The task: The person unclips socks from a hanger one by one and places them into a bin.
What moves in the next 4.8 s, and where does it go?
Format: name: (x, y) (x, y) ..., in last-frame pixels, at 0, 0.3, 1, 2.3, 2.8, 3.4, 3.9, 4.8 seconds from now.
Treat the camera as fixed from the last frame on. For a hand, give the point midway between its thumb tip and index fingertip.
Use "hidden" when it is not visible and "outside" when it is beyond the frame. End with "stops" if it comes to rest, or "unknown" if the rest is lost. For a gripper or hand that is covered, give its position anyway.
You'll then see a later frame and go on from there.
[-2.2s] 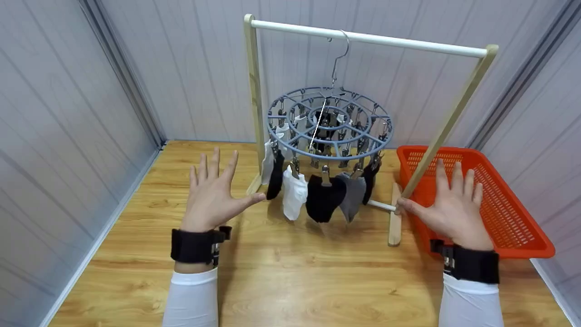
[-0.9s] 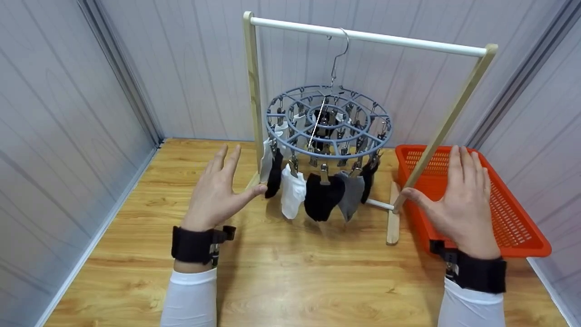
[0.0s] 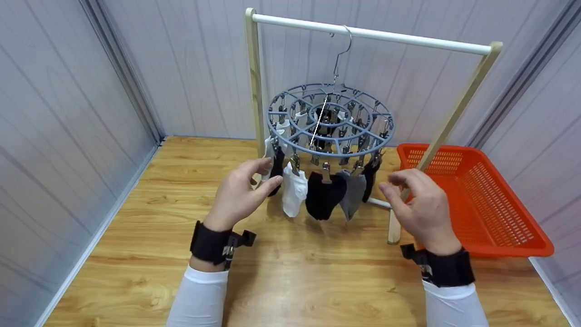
left hand: (274, 169) (281, 170) (299, 178) (312, 184) (317, 180) (323, 169) stops
right hand: (382, 181) (365, 189) (339, 201) (323, 200) (325, 202) stops

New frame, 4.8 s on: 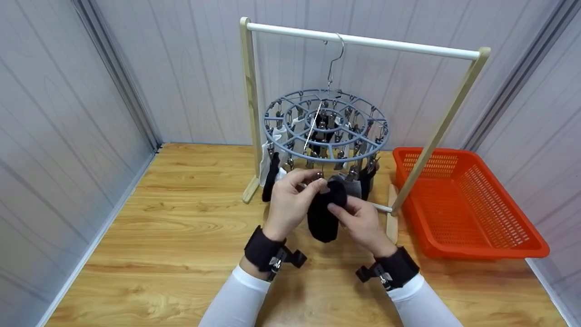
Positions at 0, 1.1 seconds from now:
black sock: (324, 209) (345, 213)
right hand: (325, 206) (341, 205)

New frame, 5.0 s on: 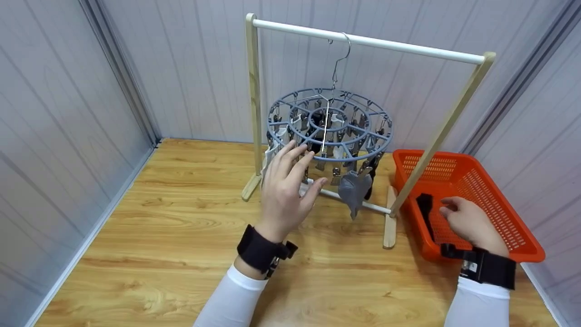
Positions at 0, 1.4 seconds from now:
right hand: (438, 202) (415, 187)

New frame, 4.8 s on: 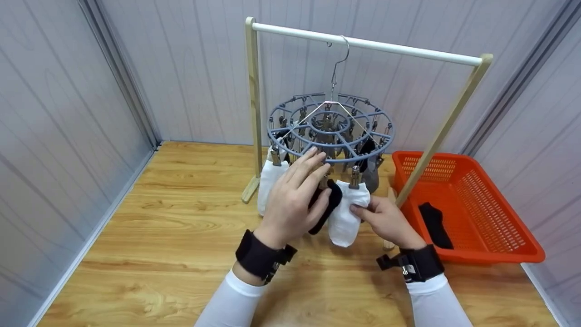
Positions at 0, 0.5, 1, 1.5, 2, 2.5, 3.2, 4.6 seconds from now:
white sock: (346, 214) (344, 218) (337, 223) (332, 225) (331, 225) (330, 224) (330, 224) (349, 223)
right hand: (346, 206) (341, 209) (335, 212) (331, 215) (328, 216) (327, 215) (328, 214) (348, 217)

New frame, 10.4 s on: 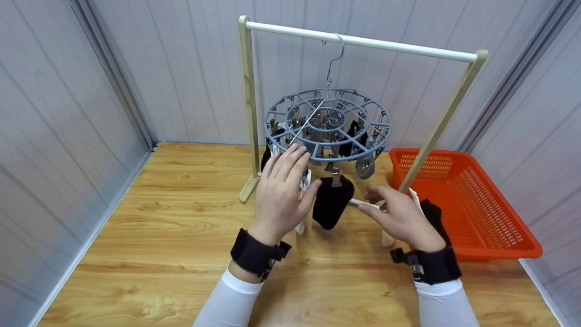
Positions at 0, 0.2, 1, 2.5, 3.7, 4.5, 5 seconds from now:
black sock: (331, 202) (331, 202) (331, 207) (330, 215) (325, 217) stops

